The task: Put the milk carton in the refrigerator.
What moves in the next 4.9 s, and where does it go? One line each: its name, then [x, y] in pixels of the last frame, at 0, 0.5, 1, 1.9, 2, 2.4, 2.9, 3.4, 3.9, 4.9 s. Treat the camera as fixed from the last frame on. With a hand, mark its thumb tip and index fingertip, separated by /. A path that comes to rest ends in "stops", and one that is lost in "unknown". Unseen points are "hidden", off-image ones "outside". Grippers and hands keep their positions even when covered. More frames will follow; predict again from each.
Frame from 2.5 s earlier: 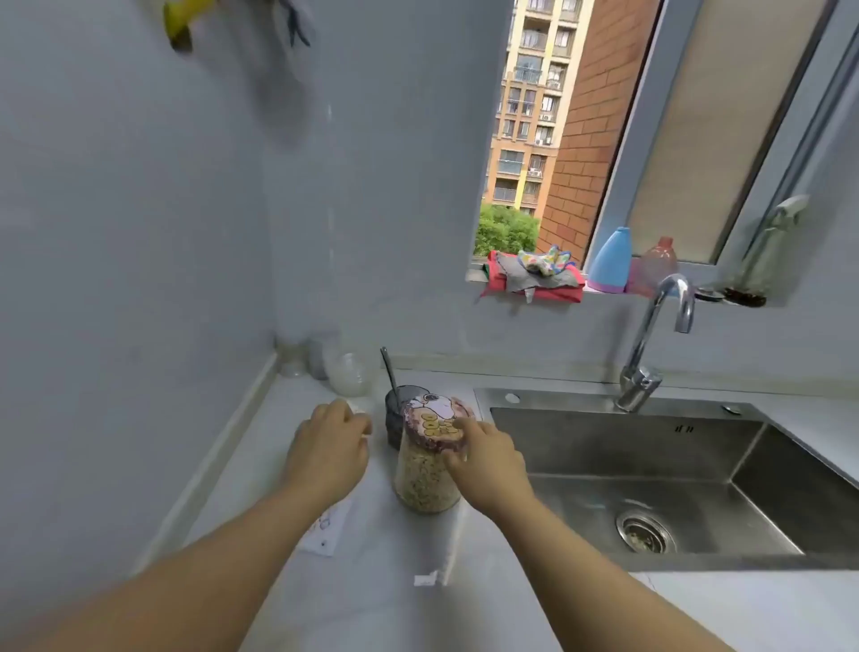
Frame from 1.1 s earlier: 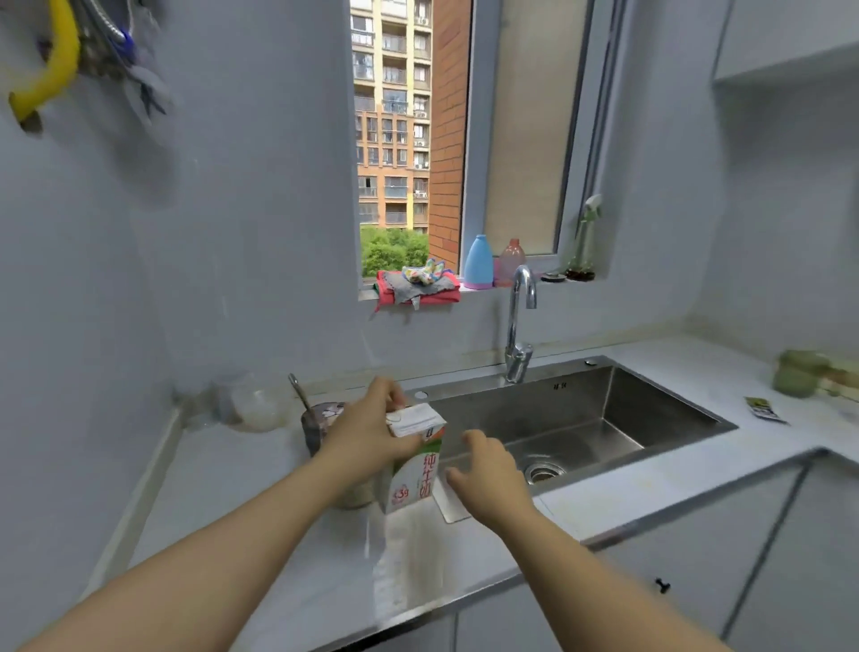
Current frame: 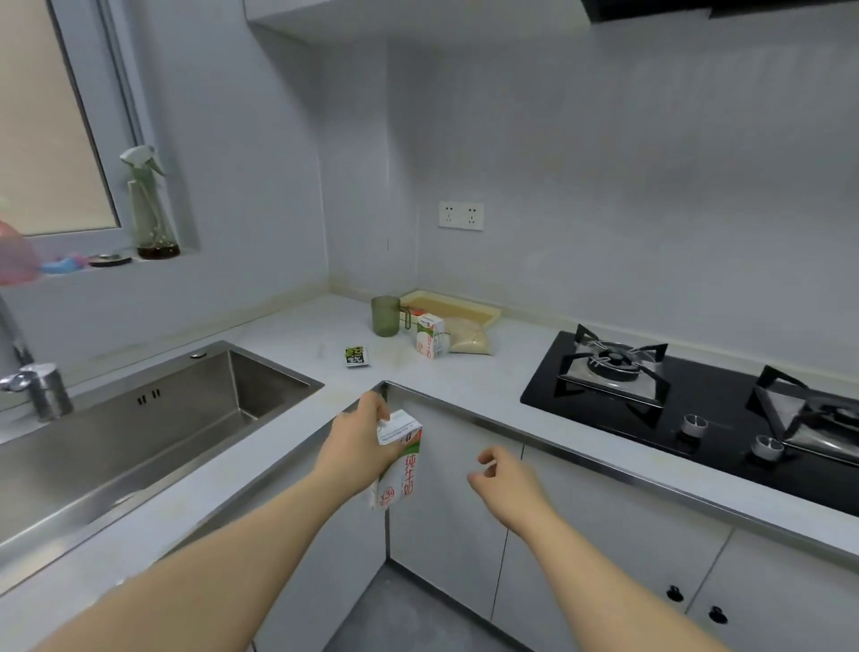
white and green milk carton: [397, 464] [405, 379] [402, 368] [400, 375] [400, 374] [402, 379] [409, 374] [530, 356] [781, 451] outside
white and green milk carton: [431, 336] [431, 336] [431, 336] [424, 345] [427, 349] [425, 353] [431, 350] [563, 340] outside outside
left hand: [411, 434]/[383, 418] [412, 346]/[394, 335] [403, 338]/[399, 327] [412, 336]/[406, 327] [412, 336]/[406, 326] [417, 344]/[416, 328] [426, 340]/[423, 326] [555, 325]/[554, 313] outside/[853, 409] outside
right hand: [474, 471]/[476, 459] [450, 363]/[454, 361] [436, 327]/[437, 330] [425, 334]/[427, 321] [429, 337]/[430, 324] [431, 338]/[425, 327] [444, 334]/[436, 327] [573, 324]/[570, 314] outside outside

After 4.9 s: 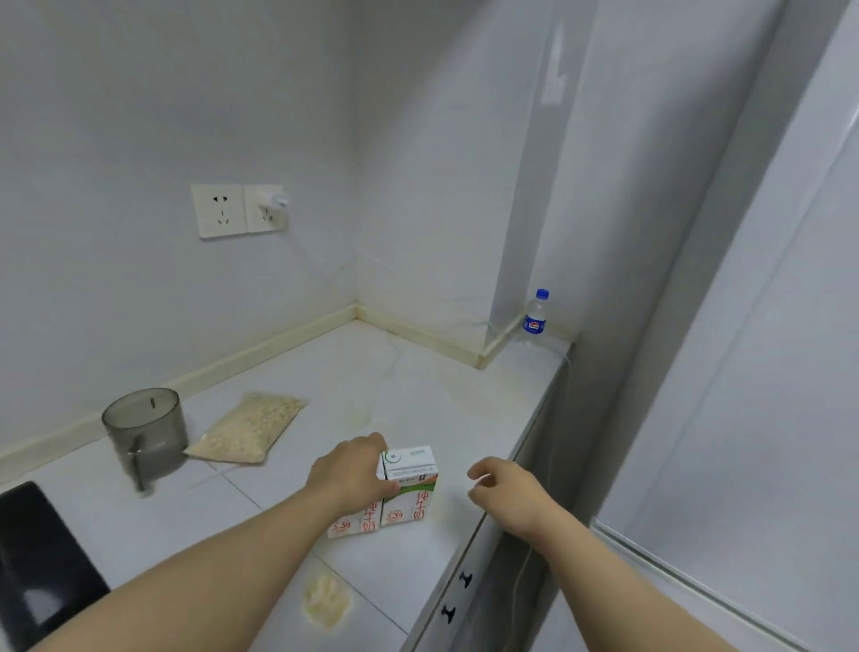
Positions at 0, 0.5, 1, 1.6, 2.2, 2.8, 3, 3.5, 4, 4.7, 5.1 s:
white and green milk carton: [356, 514] [365, 501] [361, 482] [361, 482] [361, 482] [361, 482] [361, 482] [361, 482] [361, 482] [381, 474] [537, 410]
white and green milk carton: [408, 485] [413, 481] [412, 478] [411, 475] [411, 475] [411, 475] [411, 475] [411, 475] [411, 475] [422, 483] [589, 441]
white upper refrigerator door: [758, 390] [758, 390] outside outside hidden hidden hidden hidden hidden hidden hidden
left hand: [399, 481]/[384, 453] [430, 445]/[424, 400] [706, 364]/[688, 342] [743, 469]/[713, 447] unknown
right hand: [473, 484]/[465, 468] [510, 442]/[502, 433] [742, 452]/[734, 431] [846, 613]/[832, 549] unknown

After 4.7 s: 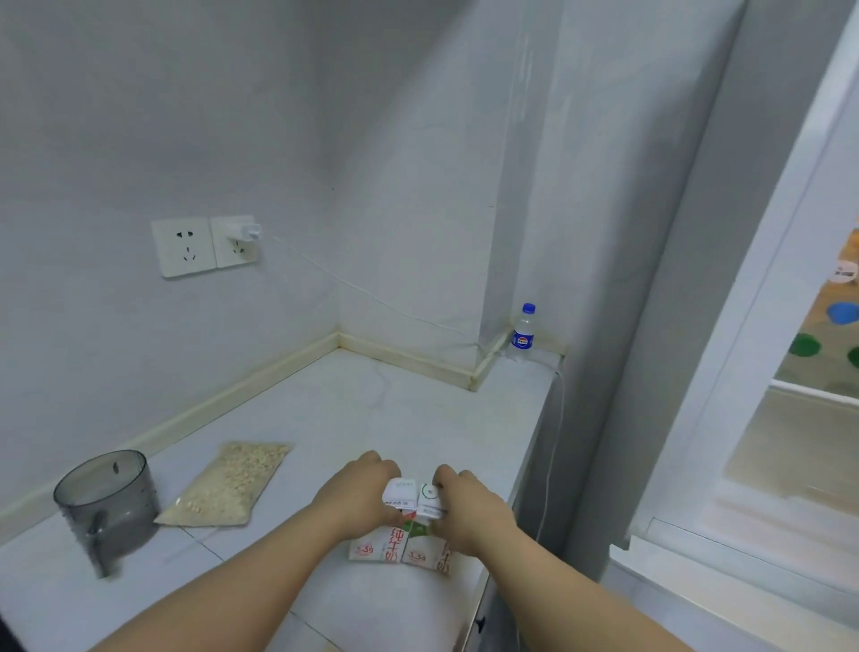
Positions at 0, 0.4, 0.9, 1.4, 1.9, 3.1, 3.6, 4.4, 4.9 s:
white and green milk carton: [384, 527] [552, 445] outside outside outside outside stops
white and green milk carton: [429, 531] [611, 476] outside outside outside outside stops
left hand: [412, 510]/[401, 479] [586, 427]/[571, 404] outside outside outside outside outside outside outside
right hand: [430, 513]/[436, 485] [600, 440]/[619, 415] outside outside outside outside outside outside outside

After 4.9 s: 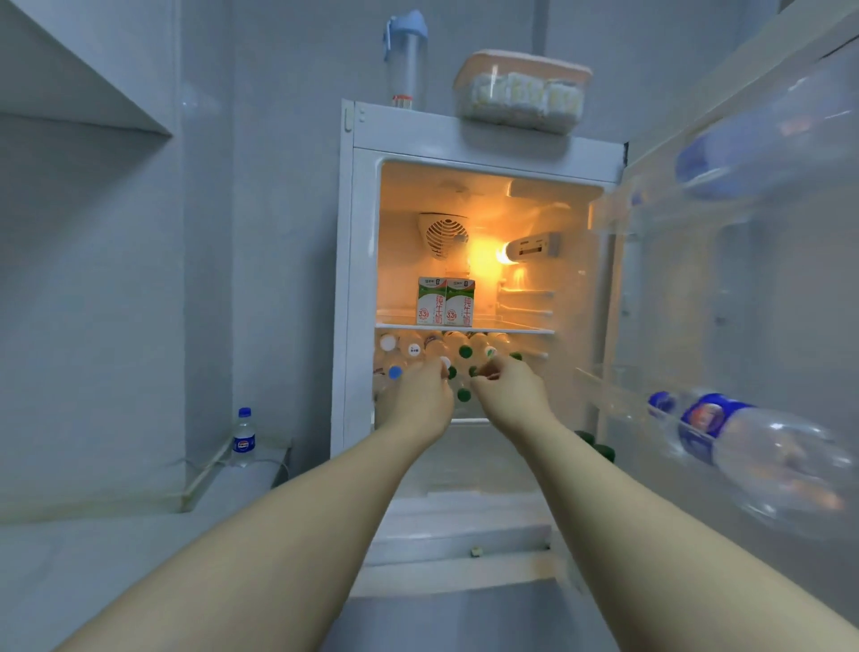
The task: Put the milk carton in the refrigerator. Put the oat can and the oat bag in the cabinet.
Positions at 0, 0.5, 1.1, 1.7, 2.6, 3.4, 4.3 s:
white upper refrigerator door: [745, 323] [745, 323] outside outside [497, 330] [443, 330] [443, 330]
left hand: [437, 372]/[442, 374] [662, 533]/[666, 509] outside [715, 518]/[720, 480] [284, 400]/[310, 398] [282, 412]/[293, 408] outside
right hand: [481, 377]/[472, 374] [805, 567]/[749, 541] outside outside [330, 398]/[315, 357] [334, 393]/[338, 388] outside

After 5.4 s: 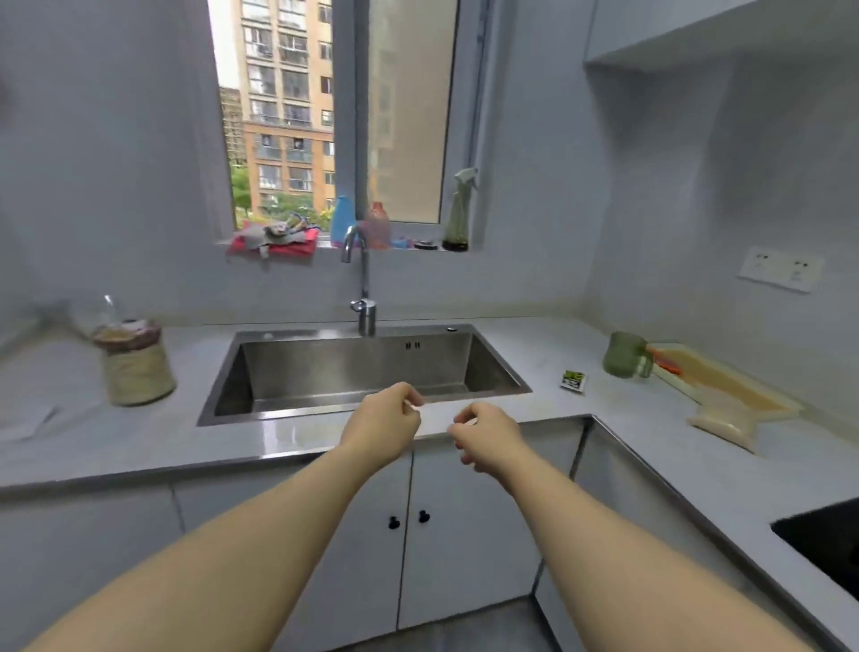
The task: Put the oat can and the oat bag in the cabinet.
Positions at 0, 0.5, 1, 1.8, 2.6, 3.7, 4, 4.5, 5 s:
clear oat can with patterned lid: [134, 363] [134, 363] [134, 363] [130, 358] [202, 340] [557, 355] [609, 355] [664, 373] [676, 379]
left hand: [405, 403]/[422, 400] [215, 345]/[226, 344] [105, 324]/[117, 324] [150, 340]/[136, 315] [219, 321]/[221, 292] [578, 341]/[581, 314] [633, 339]/[638, 314] [692, 357]/[701, 335] [700, 365]/[701, 343]
right hand: [455, 425]/[454, 428] [260, 365]/[257, 366] [175, 351]/[172, 353] [185, 342]/[184, 345] [244, 324]/[239, 325] [600, 368]/[595, 370] [655, 371]/[651, 373] [717, 387]/[708, 384] [717, 383]/[737, 385]

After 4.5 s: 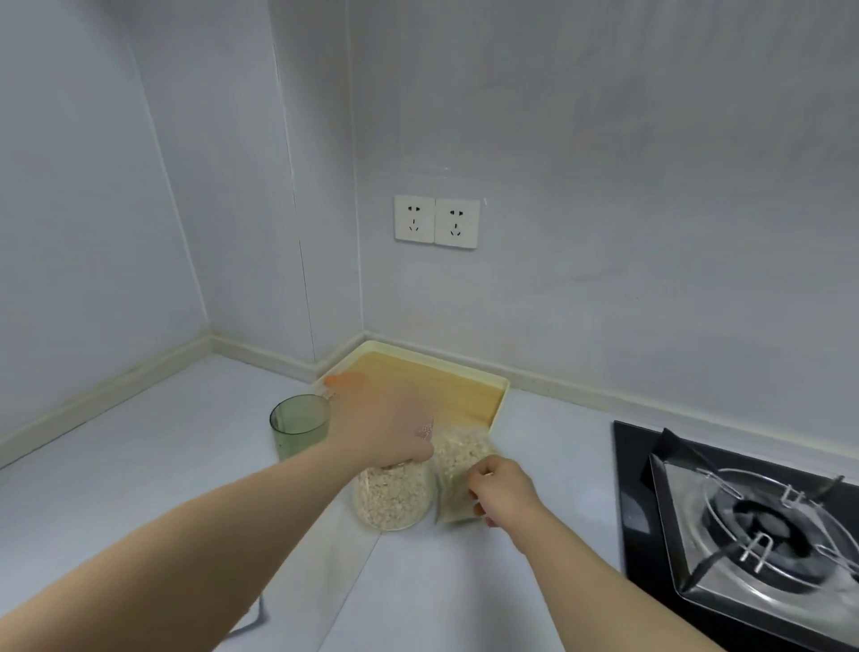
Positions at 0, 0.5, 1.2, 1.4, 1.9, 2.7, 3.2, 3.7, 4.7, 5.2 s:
clear oat can with patterned lid: [395, 481] [406, 457] [407, 454] [406, 452] [410, 444] [394, 442] [394, 442] hidden hidden hidden
clear plastic bag of oats: [460, 470] [465, 477] [466, 476] [475, 465] [453, 504] [457, 497] [457, 497] hidden hidden hidden
left hand: [426, 446]/[416, 385] [432, 428]/[415, 379] [415, 388]/[409, 371] [412, 392]/[408, 374] [406, 407]/[399, 389] [606, 585]/[607, 559] outside unknown
right hand: [475, 474]/[466, 483] [460, 439]/[475, 417] [485, 443]/[471, 441] [502, 441]/[492, 434] [458, 455]/[444, 433] [662, 604]/[640, 570] outside unknown

